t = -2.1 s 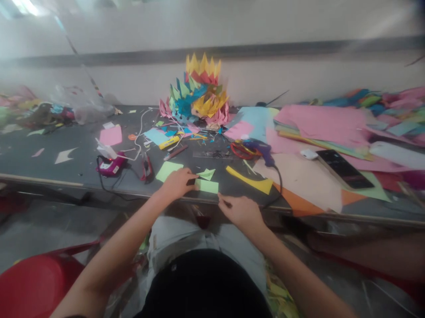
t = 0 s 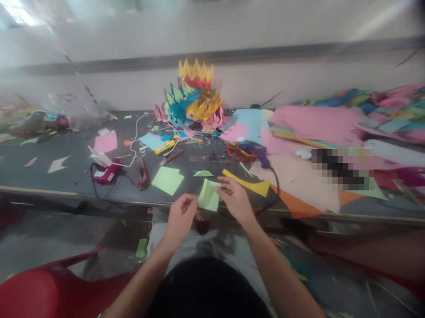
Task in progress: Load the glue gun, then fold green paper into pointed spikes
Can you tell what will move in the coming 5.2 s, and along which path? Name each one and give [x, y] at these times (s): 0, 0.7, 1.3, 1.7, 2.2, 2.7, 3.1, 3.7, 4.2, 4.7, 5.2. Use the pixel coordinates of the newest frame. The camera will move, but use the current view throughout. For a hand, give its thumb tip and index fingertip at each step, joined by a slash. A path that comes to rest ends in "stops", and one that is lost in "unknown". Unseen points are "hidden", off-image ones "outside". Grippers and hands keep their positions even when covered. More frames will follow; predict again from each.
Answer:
left hand: [196, 200]/[198, 201] [204, 186]/[201, 188] [207, 196]/[209, 193] [207, 198]/[209, 195] [207, 198]/[208, 196] [207, 198]/[208, 196] [210, 198]/[210, 196] [215, 209]/[212, 195] [215, 215]/[213, 193] [202, 217]/[204, 199] [209, 190]/[211, 190]
right hand: [215, 187]/[216, 179] [217, 187]/[215, 190] [217, 195]/[211, 193] [218, 198]/[211, 195] [217, 198]/[211, 196] [218, 197]/[211, 196] [216, 197]/[210, 196] [220, 199]/[222, 206] [217, 193]/[213, 191] [213, 192]/[210, 187] [217, 188]/[213, 187]

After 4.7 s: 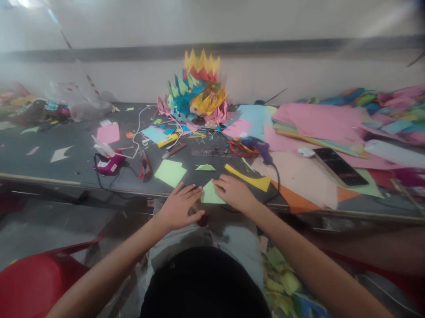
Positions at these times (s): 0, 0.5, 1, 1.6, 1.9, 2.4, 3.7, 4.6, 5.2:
light green folding paper: [212, 193] [216, 187] [215, 187] [216, 187] [215, 188] [215, 188] [219, 187] [217, 190] [218, 182]
left hand: [204, 209]/[206, 193] [212, 184]/[213, 184] [211, 184]/[214, 184] [211, 185]/[214, 183] [210, 186]/[213, 183] [210, 187]/[214, 184] [213, 189]/[215, 182] [206, 198]/[209, 191] [212, 188]/[215, 185]
right hand: [216, 186]/[212, 182] [220, 182]/[215, 181] [220, 183]/[214, 182] [221, 184]/[214, 184] [221, 185]/[214, 185] [219, 185]/[213, 183] [227, 186]/[224, 190] [223, 188]/[215, 177] [224, 190]/[220, 193]

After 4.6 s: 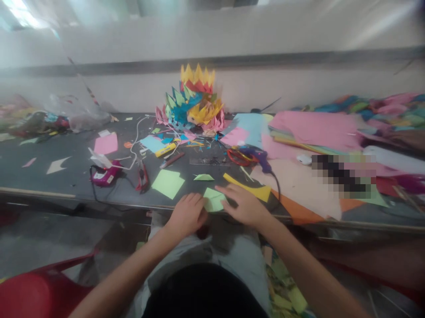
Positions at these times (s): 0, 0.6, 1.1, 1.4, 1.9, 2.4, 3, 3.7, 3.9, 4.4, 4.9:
light green folding paper: [214, 200] [216, 192] [213, 191] [211, 190] [211, 190] [212, 190] [216, 197] [218, 196] [217, 194] stops
left hand: [204, 208]/[207, 201] [210, 197]/[213, 194] [211, 199]/[213, 195] [208, 203]/[210, 204] [210, 212]/[213, 204] [214, 208]/[214, 204] [210, 199]/[211, 198] [214, 200]/[217, 192] [214, 203]/[218, 190] [215, 201]/[218, 190] [215, 203]/[217, 200]
right hand: [221, 198]/[213, 186] [222, 199]/[218, 202] [218, 194]/[220, 196] [218, 194]/[220, 196] [218, 194]/[220, 195] [219, 196]/[224, 192] [226, 212]/[219, 200] [225, 208]/[221, 206] [224, 202]/[222, 205] [219, 195]/[223, 198] [220, 195]/[222, 197]

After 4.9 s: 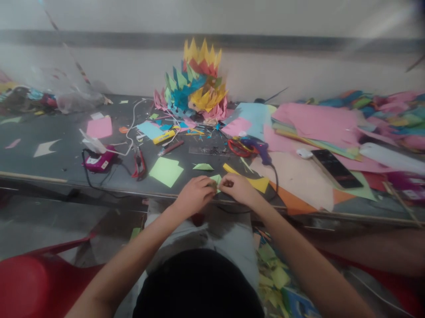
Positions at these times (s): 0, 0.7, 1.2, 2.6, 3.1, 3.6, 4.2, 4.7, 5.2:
light green folding paper: [216, 182] [216, 184] [216, 184] [220, 186] [219, 187] [223, 188] [227, 182] stops
left hand: [214, 194]/[216, 191] [216, 206]/[217, 194] [214, 212]/[219, 195] [218, 192]/[218, 185] [212, 188]/[220, 185] [220, 195]/[216, 193] [228, 193]/[228, 194] [227, 192]/[228, 194] [228, 198]/[227, 197]
right hand: [219, 186]/[221, 188] [226, 188]/[227, 188] [229, 193]/[224, 192] [219, 188]/[214, 177] [221, 193]/[215, 183] [229, 193]/[228, 194] [235, 192]/[233, 196] [232, 188]/[235, 191] [231, 188]/[235, 190]

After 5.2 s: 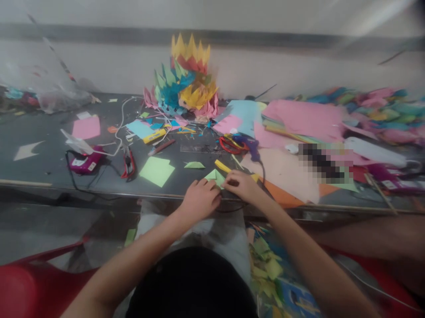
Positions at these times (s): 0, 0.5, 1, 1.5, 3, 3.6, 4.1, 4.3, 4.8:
light green folding paper: [216, 179] [216, 180] [220, 178] [211, 176] [209, 192] [209, 192] [207, 193] [210, 192] [206, 184]
left hand: [219, 195]/[219, 194] [220, 208]/[218, 197] [213, 187]/[220, 186] [214, 177]/[214, 176] [205, 183]/[204, 185] [204, 181]/[208, 179] [203, 185]/[203, 185] [203, 186]/[205, 183] [200, 175]/[206, 173]
right hand: [223, 185]/[226, 186] [227, 185]/[229, 184] [226, 184]/[228, 183] [211, 188]/[212, 177] [217, 184]/[211, 184] [216, 185]/[209, 185] [216, 189]/[209, 183] [220, 189]/[215, 184] [212, 191]/[212, 191]

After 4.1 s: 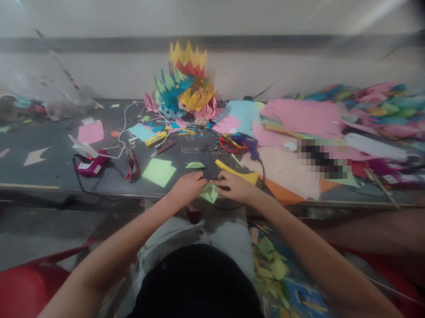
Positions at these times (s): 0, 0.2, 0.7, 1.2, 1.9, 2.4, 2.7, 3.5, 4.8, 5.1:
light green folding paper: [209, 193] [211, 192] [208, 184] [211, 175] [211, 174] [208, 173] [209, 174] [206, 175] [210, 190] [209, 190]
left hand: [205, 185]/[205, 185] [205, 185]/[207, 183] [201, 175]/[207, 173] [211, 186]/[210, 187] [209, 184]/[210, 185] [210, 194]/[209, 187] [207, 196]/[209, 189] [208, 180]/[211, 173] [205, 179]/[208, 179] [206, 180]/[208, 180]
right hand: [217, 188]/[211, 183] [222, 188]/[217, 183] [213, 190]/[213, 190] [219, 188]/[215, 189] [217, 182]/[218, 186] [214, 182]/[219, 184] [218, 184]/[220, 182] [205, 190]/[206, 177] [216, 179]/[212, 177] [214, 182]/[212, 178]

